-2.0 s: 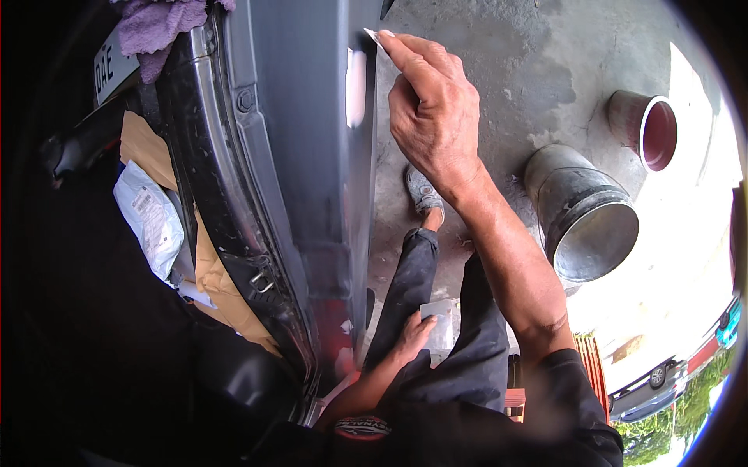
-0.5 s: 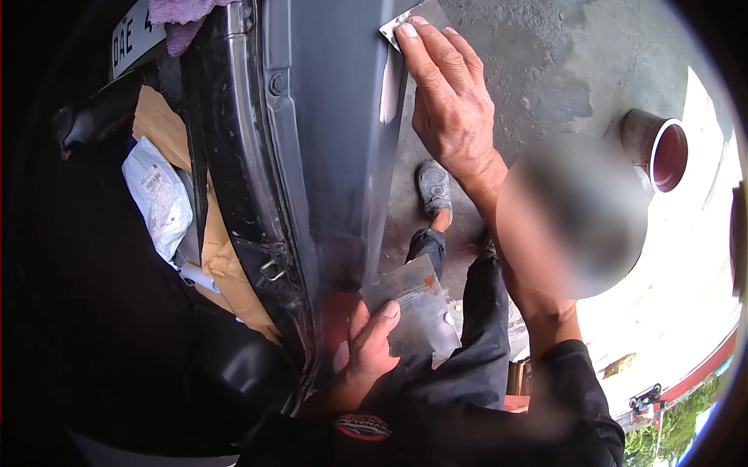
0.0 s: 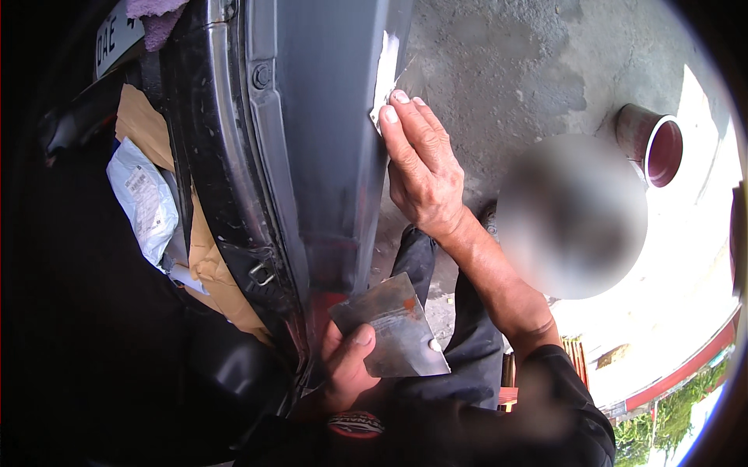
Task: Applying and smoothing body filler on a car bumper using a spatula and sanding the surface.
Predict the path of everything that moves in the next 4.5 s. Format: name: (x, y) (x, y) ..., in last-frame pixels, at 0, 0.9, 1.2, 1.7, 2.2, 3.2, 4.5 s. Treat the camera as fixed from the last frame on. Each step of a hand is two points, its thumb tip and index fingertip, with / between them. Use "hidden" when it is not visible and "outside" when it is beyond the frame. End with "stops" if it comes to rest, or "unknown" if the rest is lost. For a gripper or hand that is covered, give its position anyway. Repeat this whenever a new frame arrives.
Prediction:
thin metal filler spreader: (400, 99) (505, 145) (481, 335) (497, 315) (540, 260) outside (569, 21)
square metal mixing plate: (389, 328) (365, 313) (390, 297) (393, 288) (423, 213) (470, 266) (469, 102)
left hand: (366, 336)/(374, 291) (342, 329)/(345, 287) (374, 300)/(381, 271) (359, 298)/(366, 263) (390, 214)/(396, 184) (464, 255)/(460, 260) (441, 89)/(440, 66)
right hand: (397, 152)/(377, 110) (529, 162)/(513, 127) (487, 329)/(471, 312) (483, 361)/(465, 345) (529, 301)/(511, 270) outside (595, 98)/(574, 8)

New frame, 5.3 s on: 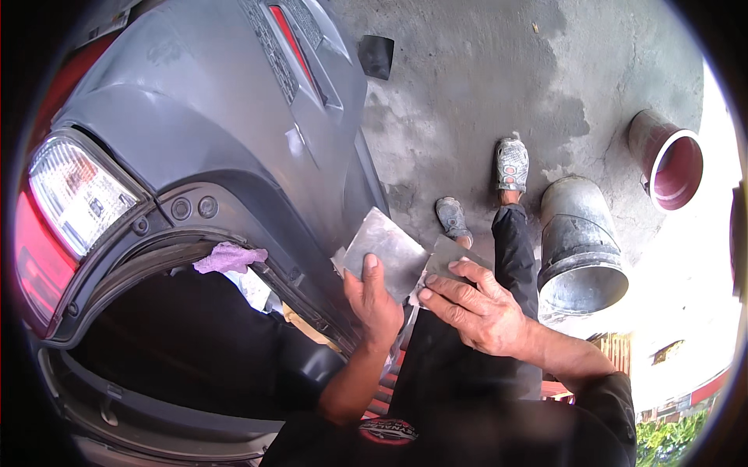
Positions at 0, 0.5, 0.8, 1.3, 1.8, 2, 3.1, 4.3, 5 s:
thin metal filler spreader: (450, 271) (490, 281) (483, 262) (485, 266) (499, 276) (536, 218) outside (366, 4) (321, 7)
square metal mixing plate: (383, 257) (425, 260) (432, 269) (413, 262) (418, 237) (434, 256) (519, 178) hidden hidden
left hand: (368, 257)/(370, 243) (410, 252)/(413, 241) (419, 259)/(430, 246) (401, 256)/(399, 244) (404, 235)/(403, 218) (420, 252)/(420, 235) (520, 158)/(508, 175) (539, 168)/(534, 174) unknown
right hand: (449, 318)/(426, 295) (486, 313)/(468, 290) (482, 301)/(467, 275) (496, 286)/(479, 265) (500, 304)/(484, 284) (545, 229)/(536, 204) outside (376, 5)/(362, 1) (328, 15)/(317, 5)

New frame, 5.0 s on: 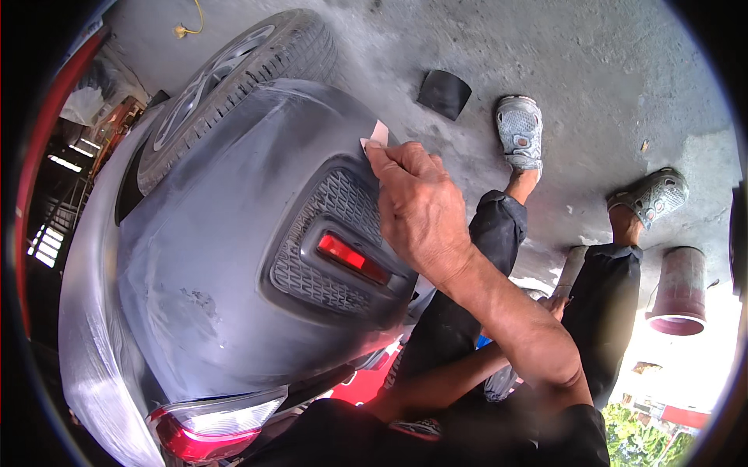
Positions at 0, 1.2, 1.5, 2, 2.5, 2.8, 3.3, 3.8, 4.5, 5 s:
thin metal filler spreader: (381, 158) (385, 155) (387, 154) (340, 188) (350, 188) (296, 128) (300, 147) (371, 159) (592, 371) (602, 370)
square metal mixing plate: hidden hidden hidden hidden hidden hidden hidden (572, 293) (542, 370) (511, 377)
right hand: (395, 189)/(374, 154) (412, 181)/(376, 147) (427, 196)/(383, 156) (330, 247)/(300, 209) (349, 242)/(311, 211) (333, 168)/(274, 146) (333, 173)/(280, 157) (435, 209)/(351, 191) (583, 392)/(566, 378) (587, 392)/(575, 381)

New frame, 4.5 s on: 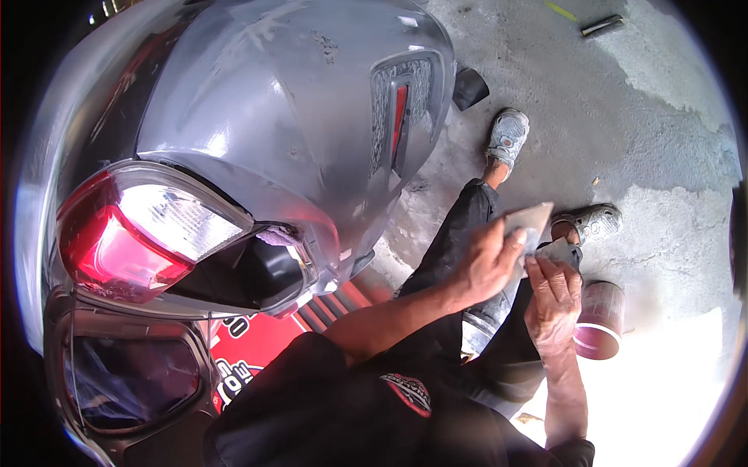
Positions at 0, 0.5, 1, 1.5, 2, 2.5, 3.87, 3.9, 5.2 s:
thin metal filler spreader: (553, 259) (560, 261) (407, 181) (377, 129) (370, 140) (382, 134) (382, 155) (382, 152) (470, 260)
square metal mixing plate: (524, 231) (494, 244) hidden hidden hidden hidden hidden hidden (421, 226)
left hand: (520, 225)/(519, 216) (495, 233)/(505, 225) (432, 264)/(439, 255) unknown
right hand: (542, 288)/(534, 259) (544, 292)/(542, 261) (418, 208)/(417, 169) (382, 156)/(382, 123) (375, 173)/(372, 131) (380, 171)/(378, 130) (383, 193)/(393, 150) (381, 192)/(390, 148) (445, 284)/(445, 254)

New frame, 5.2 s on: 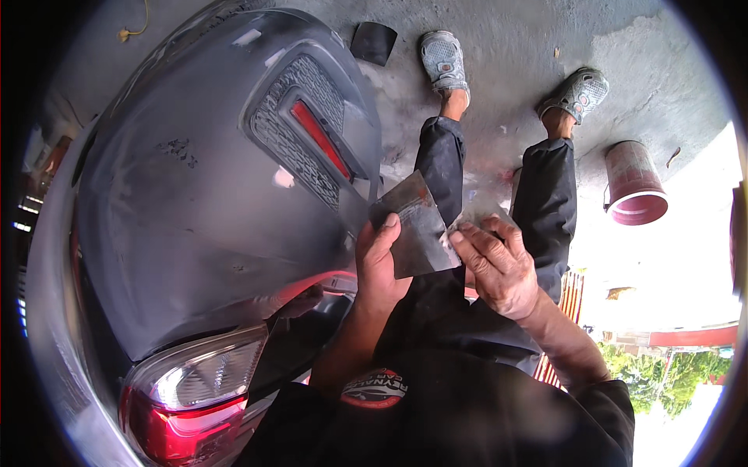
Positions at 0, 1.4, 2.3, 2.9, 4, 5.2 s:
thin metal filler spreader: (483, 230) (518, 182) (342, 47) (343, 54) (355, 61) (345, 47)
square metal mixing plate: (414, 226) (435, 161) (506, 179) (501, 183) hidden (494, 185)
left hand: (388, 214)/(402, 194) (424, 162)/(417, 147) (507, 185)/(501, 192) (502, 185)/(499, 183) (496, 194)/(494, 193) (495, 189)/(493, 184)
right hand: (472, 267)/(454, 242) (508, 218)/(491, 195) (359, 51)/(332, 43) (364, 64)/(335, 52) (370, 91)/(341, 67) (367, 72)/(340, 49)

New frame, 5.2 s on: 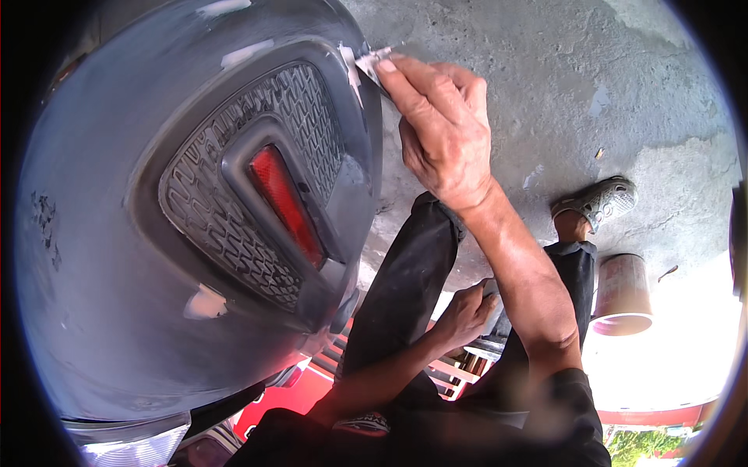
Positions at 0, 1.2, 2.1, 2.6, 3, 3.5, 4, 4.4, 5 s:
thin metal filler spreader: (383, 70) (393, 89) (403, 105) (400, 53) (410, 78) (492, 210) (537, 262) (529, 290) (544, 310)
square metal mixing plate: (493, 292) (491, 291) (493, 293) (501, 283) (500, 291) (463, 276) (473, 260) (472, 272) (439, 329)
left hand: (494, 298)/(491, 290) (494, 297)/(494, 288) (496, 298)/(494, 289) (496, 298)/(492, 290) (498, 298)/(493, 291) (450, 268)/(453, 251) (461, 255)/(463, 232) (457, 256)/(467, 242) (429, 321)/(430, 316)
right hand: (399, 119)/(376, 71) (406, 140)/(386, 96) (397, 165)/(376, 125) (403, 121)/(373, 73) (423, 132)/(397, 88) (500, 260)/(483, 224) (538, 302)/(523, 275) (529, 337)/(518, 314) (552, 333)/(538, 308)

